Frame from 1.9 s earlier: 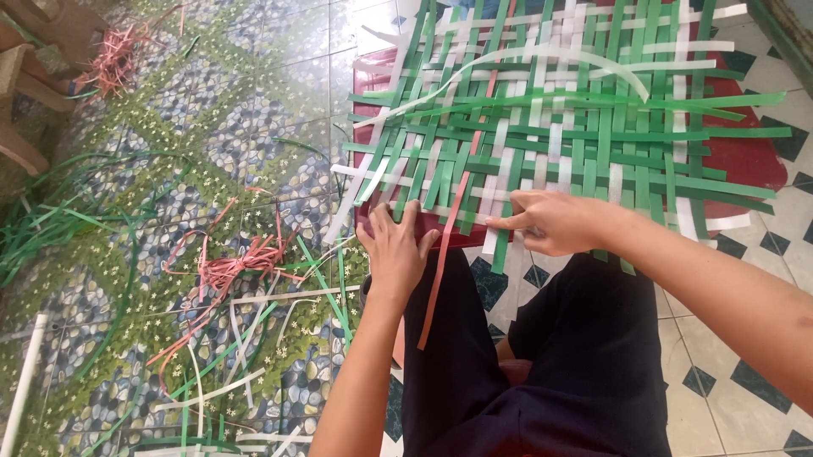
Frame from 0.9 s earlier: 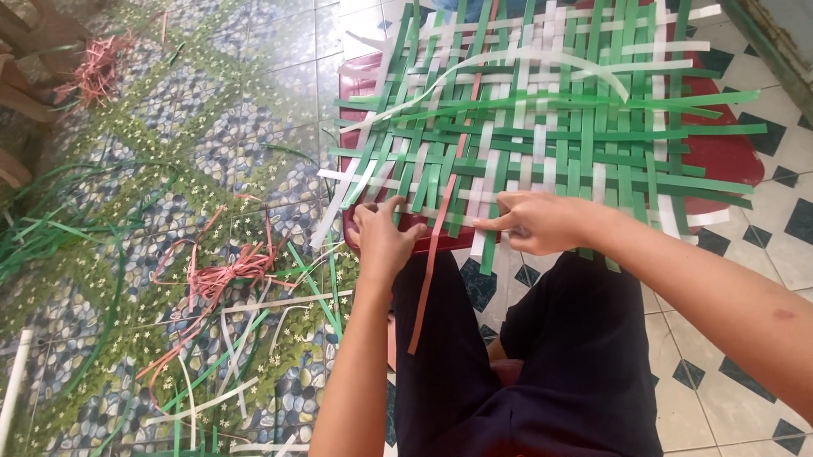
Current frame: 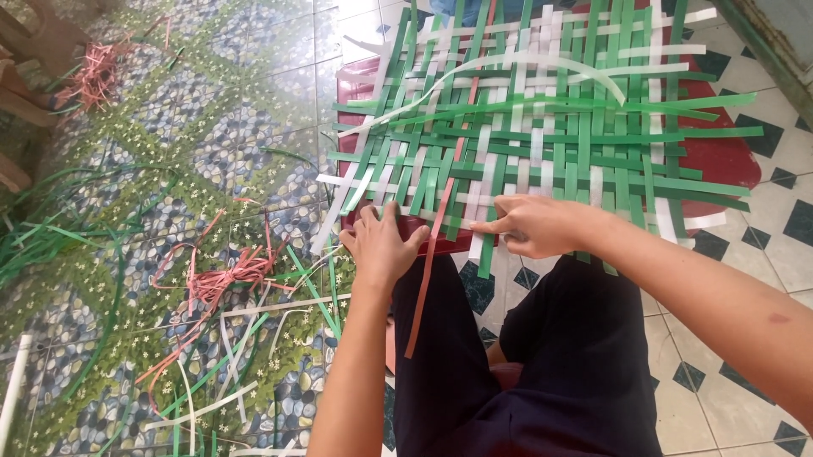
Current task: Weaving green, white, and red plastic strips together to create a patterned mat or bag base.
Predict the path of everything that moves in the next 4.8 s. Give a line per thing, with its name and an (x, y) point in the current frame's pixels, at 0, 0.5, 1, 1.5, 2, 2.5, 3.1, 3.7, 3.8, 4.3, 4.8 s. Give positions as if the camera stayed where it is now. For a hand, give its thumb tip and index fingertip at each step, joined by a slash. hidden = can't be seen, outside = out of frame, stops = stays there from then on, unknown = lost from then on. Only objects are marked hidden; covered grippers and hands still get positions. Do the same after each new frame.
left hand: (426, 231)/(394, 207) (425, 236)/(394, 207) (422, 241)/(386, 212) (420, 240)/(385, 205) (424, 240)/(381, 201) (422, 240)/(384, 200) (425, 241)/(383, 201) (410, 226)/(389, 200) (451, 215)/(443, 188) (498, 223)/(510, 186) (502, 222)/(509, 190)
right hand: (511, 238)/(478, 229) (509, 239)/(477, 228) (507, 236)/(474, 227) (506, 234)/(477, 223) (498, 235)/(473, 224) (483, 235)/(471, 222) (479, 244)/(468, 221) (803, 133)/(759, 157) outside/(812, 181) (681, 236)/(674, 223) (678, 235)/(669, 225)

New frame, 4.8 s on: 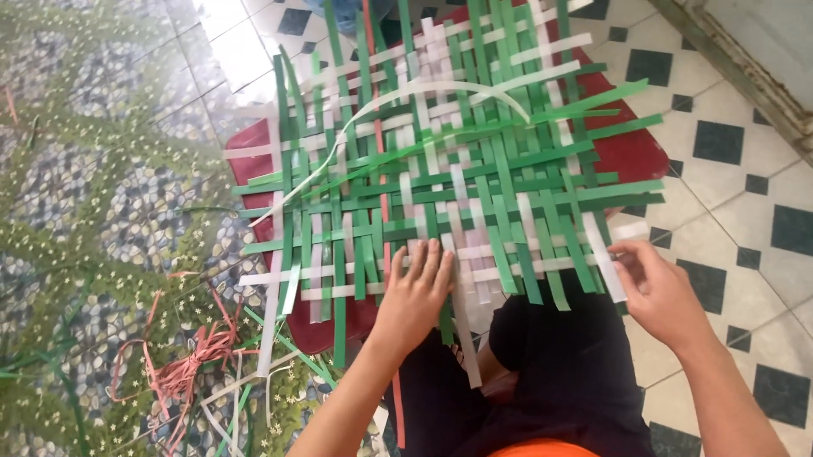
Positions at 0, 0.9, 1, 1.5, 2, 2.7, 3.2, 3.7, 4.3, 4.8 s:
curved white plastic strip: (394, 94) (394, 94) (394, 94) (394, 94) (394, 94) (394, 94) (394, 94) (394, 94) (394, 94) (427, 80)
left hand: (451, 285)/(450, 252) (404, 289)/(411, 256) (417, 291)/(413, 257) (410, 280)/(413, 257) (405, 280)/(412, 259) (350, 285)/(366, 255) (354, 286)/(367, 256) (345, 293)/(367, 260) (345, 290)/(366, 259) (349, 289)/(367, 253)
right hand: (619, 268)/(609, 255) (500, 285)/(495, 241) (491, 288)/(484, 239) (488, 284)/(483, 248) (487, 280)/(485, 250) (489, 280)/(486, 251) (493, 276)/(486, 250) (490, 275)/(485, 251) (483, 267)/(485, 259) (537, 69)/(541, 69)

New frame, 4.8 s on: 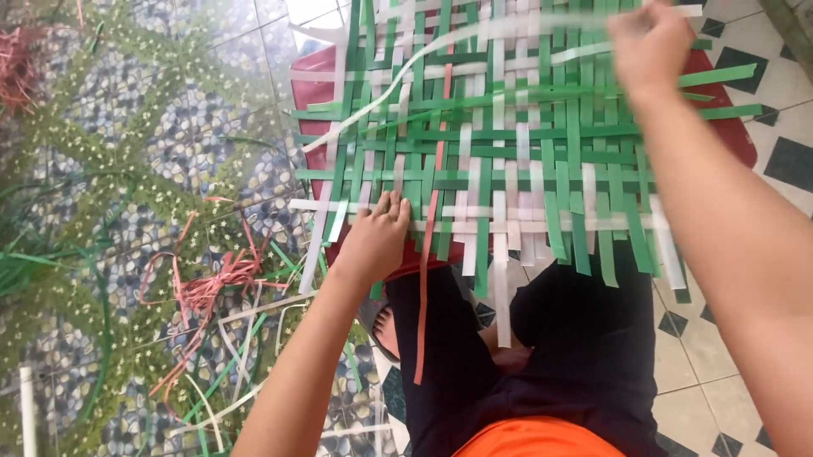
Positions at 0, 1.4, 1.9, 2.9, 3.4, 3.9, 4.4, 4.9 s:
curved white plastic strip: (489, 28) (558, 380) (664, 373) (758, 348) (785, 59) (739, 157) (728, 151) (711, 179)
left hand: (386, 232)/(407, 199) (510, 363)/(462, 392) (494, 376)/(464, 398) (557, 412)/(529, 422) (476, 168)/(496, 148) (493, 159)/(487, 149) (479, 160)/(488, 152) (486, 162)/(493, 130)
right hand: (615, 21)/(620, 22) (613, 391)/(652, 400) (673, 379)/(755, 383) (702, 364)/(767, 372) (681, 156)/(684, 147) (601, 164)/(606, 133) (597, 164)/(605, 129) (596, 161)/(597, 131)

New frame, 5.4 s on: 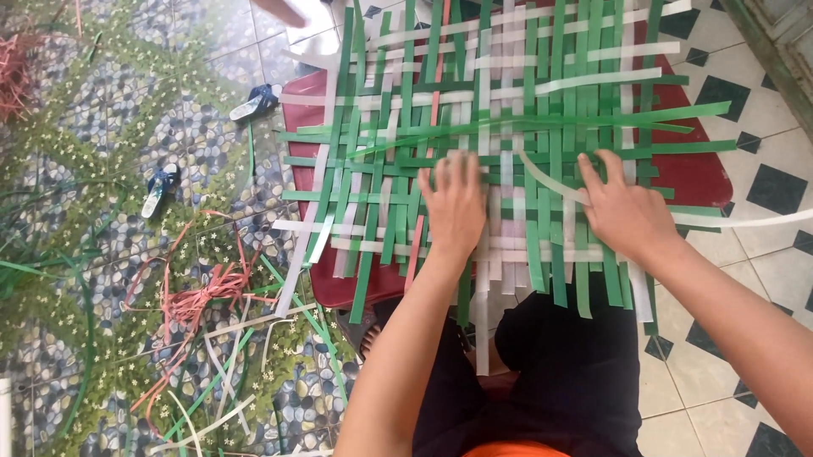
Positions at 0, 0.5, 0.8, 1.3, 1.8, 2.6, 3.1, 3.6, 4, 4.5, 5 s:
curved white plastic strip: (692, 220) (691, 221) (691, 222) (695, 225) (695, 219) (691, 225) (697, 234) (707, 226) (736, 232) (755, 229) (795, 225)
dark green plastic strip: (553, 159) (553, 159) (553, 159) (553, 159) (553, 159) (540, 179) (526, 180) (538, 179) (544, 181) (567, 182) (612, 180)
left hand: (482, 184)/(471, 153) (471, 183)/(446, 155) (471, 182)/(449, 167) (473, 180)/(455, 179) (466, 183)/(463, 183) (477, 186)/(475, 177) (493, 190)/(490, 177) (493, 190)/(491, 179) (497, 196)/(495, 177) (500, 197)/(500, 179) (509, 206)/(482, 162)
right hand: (583, 199)/(585, 159) (582, 194)/(590, 160) (582, 196)/(597, 177) (583, 201)/(594, 181) (574, 198)/(596, 188) (575, 205)/(578, 174) (581, 210)/(589, 185) (591, 208)/(593, 184) (623, 199)/(616, 181) (623, 195)/(646, 191) (670, 191)/(676, 181)

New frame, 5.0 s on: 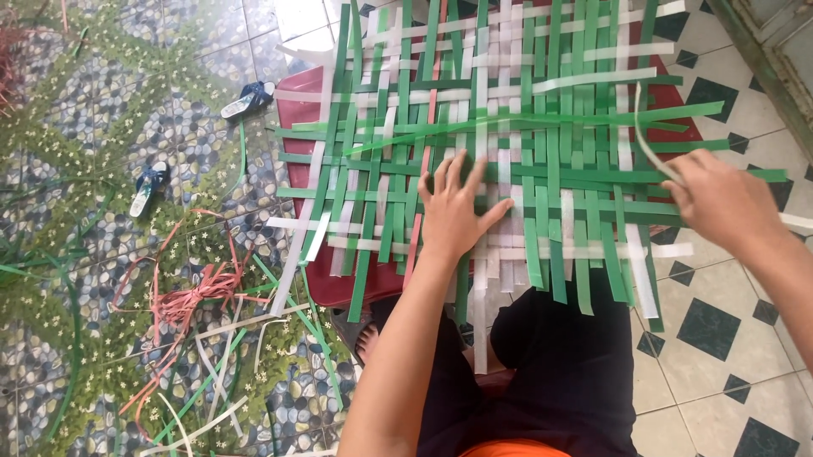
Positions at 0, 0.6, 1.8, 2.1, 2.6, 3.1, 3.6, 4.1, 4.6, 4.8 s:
woven plastic strip mat: (481, 137) (481, 137) (480, 170) (476, 173) (468, 174) (451, 186) (445, 183) (441, 186) stops
curved white plastic strip: (790, 221) hidden (787, 220) (717, 214) (802, 255) outside outside outside (738, 286) (737, 303)
dark green plastic strip: (612, 176) (682, 175) (676, 217) (660, 222) (728, 232) (676, 310) (670, 306) (656, 284) (678, 298) (686, 313)
left hand: (511, 202)/(484, 158) (508, 208)/(490, 171) (559, 213)/(540, 191) (578, 242)/(534, 185) (541, 256)/(513, 196) (500, 271)/(486, 209) (549, 260)/(524, 252) (546, 253)/(518, 243) (566, 270)/(522, 239) (571, 277)/(541, 241)
right hand: (668, 188)/(674, 179) (799, 171)/(803, 160) (726, 230)/(776, 242) (684, 224)/(711, 246) (747, 250)/(786, 294) (678, 309)/(739, 358) (671, 304)/(746, 345) (652, 279)/(717, 327) (687, 301)/(758, 346) (693, 321)/(766, 362)

